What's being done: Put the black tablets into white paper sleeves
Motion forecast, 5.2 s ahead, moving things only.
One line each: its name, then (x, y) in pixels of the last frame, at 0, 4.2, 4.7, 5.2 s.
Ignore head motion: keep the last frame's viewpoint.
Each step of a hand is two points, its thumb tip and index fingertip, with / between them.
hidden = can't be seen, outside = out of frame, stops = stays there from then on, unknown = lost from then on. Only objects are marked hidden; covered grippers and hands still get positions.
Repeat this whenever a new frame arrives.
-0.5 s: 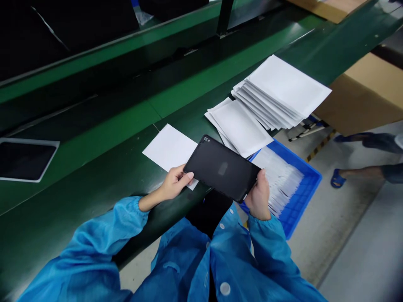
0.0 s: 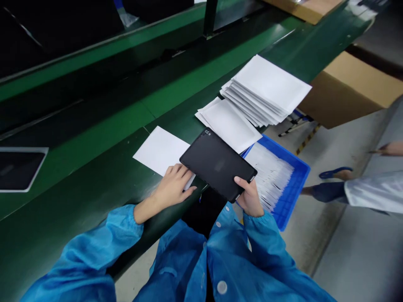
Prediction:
black tablet: (218, 165) (204, 173) (201, 185) (198, 186)
white paper sleeve: (161, 154) (137, 179) (134, 178) (140, 166)
left hand: (195, 185)/(193, 174) (159, 172)/(157, 173) (172, 183)/(173, 187) (158, 176)/(161, 178)
right hand: (235, 176)/(235, 163) (206, 182)/(207, 172) (205, 193)/(209, 178) (205, 192)/(207, 178)

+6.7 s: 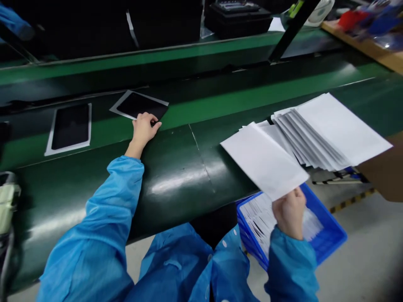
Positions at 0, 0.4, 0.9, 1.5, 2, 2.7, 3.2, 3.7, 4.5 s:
white paper sleeve: (264, 159) (276, 152) stops
black tablet: (142, 107) (146, 104) (226, 147) (247, 136) (252, 139) (255, 142) (253, 144) (249, 145) (226, 196)
white paper sleeve: (137, 107) (137, 107) (137, 107) (161, 102) (162, 101) (184, 153) (179, 152) (169, 161) (165, 164)
left hand: (160, 121)/(156, 124) (157, 115)/(155, 120) (211, 176)/(214, 177) (173, 111)/(172, 110) (174, 109)/(175, 108) (176, 166)/(179, 169) (191, 174)/(197, 174) (190, 169)/(190, 173) (188, 165)/(187, 169)
right hand: (277, 180)/(279, 179) (285, 185)/(293, 190) (222, 164)/(220, 156) (240, 163)/(240, 155) (242, 164)/(239, 154) (243, 167)/(240, 156) (243, 168)/(240, 155) (241, 167)/(239, 156) (230, 222)/(227, 214)

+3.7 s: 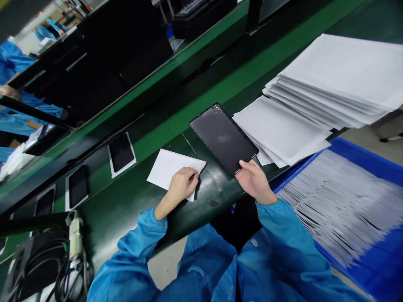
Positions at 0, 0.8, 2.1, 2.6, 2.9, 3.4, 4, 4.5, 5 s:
black tablet: (224, 138) (236, 191) hidden hidden hidden hidden hidden hidden hidden
white paper sleeve: (175, 172) (164, 179) hidden (279, 129) stops
black tablet: (121, 152) (121, 152) (126, 147) (124, 147) (158, 161) (181, 164) (227, 138) (232, 139) (225, 144)
white paper sleeve: (122, 155) (122, 155) (132, 147) (133, 146) (162, 164) (185, 166) (178, 161) (175, 160) (168, 179)
left hand: (194, 174)/(196, 178) (191, 171)/(191, 175) (136, 164)/(142, 154) (143, 154)/(148, 149) (185, 173)/(191, 168) (196, 182)/(200, 183) (192, 175)/(195, 177) (147, 151)/(148, 154) (180, 179)/(177, 177)
right hand: (238, 159)/(235, 148) (247, 219)/(246, 210) unknown

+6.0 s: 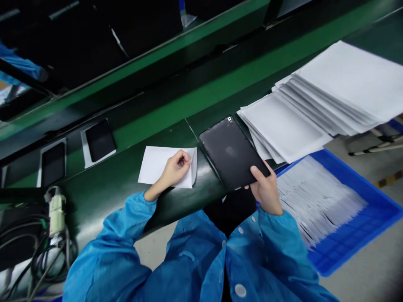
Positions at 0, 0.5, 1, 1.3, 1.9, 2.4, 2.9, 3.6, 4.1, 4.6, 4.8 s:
black tablet: (234, 154) (223, 189) (218, 193) (217, 194) (215, 193) (213, 195) (207, 202) hidden hidden hidden hidden
white paper sleeve: (167, 166) (169, 165) (160, 175) (158, 177) (160, 173) (166, 164) (184, 169) (215, 174) (230, 167) (297, 121) (288, 125)
black tablet: (100, 140) (100, 140) (100, 140) (100, 140) (100, 140) (100, 140) (100, 140) (100, 140) (120, 128) (123, 127) (125, 125)
white paper sleeve: (98, 143) (98, 143) (98, 143) (98, 143) (98, 143) (98, 143) (98, 143) (98, 143) (120, 130) stops
left hand: (189, 162)/(186, 163) (190, 169)/(191, 170) (190, 171)/(192, 169) (182, 171)/(188, 167) (180, 169)/(188, 169) (184, 170)/(190, 174) (204, 193)/(197, 201) (181, 159)/(186, 160) (123, 146)/(121, 144) (128, 147)/(131, 143) (129, 146)/(134, 142)
right hand: (249, 165)/(248, 162) (231, 195)/(231, 192) (226, 197)/(225, 196) (224, 200)/(222, 198) (225, 200)/(222, 198) (221, 201)/(220, 198) (212, 211)/(212, 194) (235, 190)/(237, 182) (256, 177)/(265, 170) (319, 143)/(330, 144) (315, 156)/(327, 157)

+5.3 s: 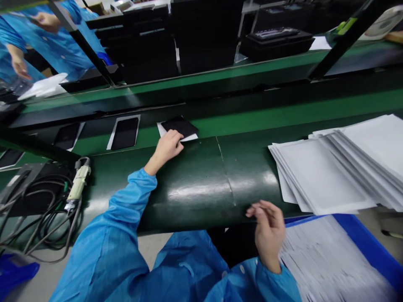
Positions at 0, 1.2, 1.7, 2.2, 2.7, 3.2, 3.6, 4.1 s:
black tablet: (180, 128) (271, 181) (286, 199) (282, 200) (275, 205) (266, 215) (265, 219) (238, 220)
white paper sleeve: (177, 132) (222, 156) (224, 161) (220, 159) (217, 160) (214, 162) (212, 164) (208, 161)
left hand: (178, 143)/(183, 140) (214, 179)/(222, 177) (215, 184)/(212, 184) (216, 182)/(212, 184) (215, 182)/(212, 184) (215, 183)/(213, 187) (211, 185)/(212, 188) (217, 182)/(214, 183)
right hand: (259, 206)/(262, 204) (281, 198)/(276, 195) (300, 221)/(281, 209) (306, 225)/(279, 212) (302, 234)/(285, 224) (292, 246)/(282, 237) (290, 253)/(284, 246) (247, 256)/(247, 247)

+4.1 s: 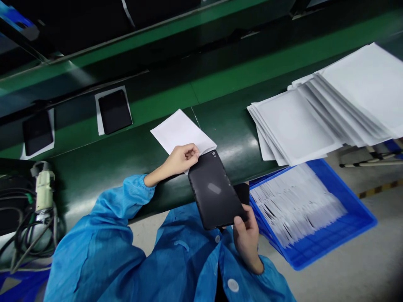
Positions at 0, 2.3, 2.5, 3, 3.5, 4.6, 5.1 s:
white paper sleeve: (183, 137) (301, 128) stops
black tablet: (115, 111) (144, 107) (178, 123) (225, 161) (261, 169) (259, 183) (235, 198)
white paper sleeve: (113, 111) (145, 111) (170, 121) (201, 138) (192, 141) (185, 149) (182, 151)
left hand: (198, 157)/(196, 159) (133, 118)/(126, 112) (169, 132)/(163, 119) (204, 164)/(198, 162) (188, 166)/(188, 162) (197, 166)/(191, 171) (199, 165)/(194, 173)
right hand: (233, 215)/(233, 207) (278, 169)/(281, 167) (227, 168)/(223, 162) (224, 177)/(227, 162) (263, 180)/(259, 174) (259, 199)/(264, 188) (239, 221)/(235, 217)

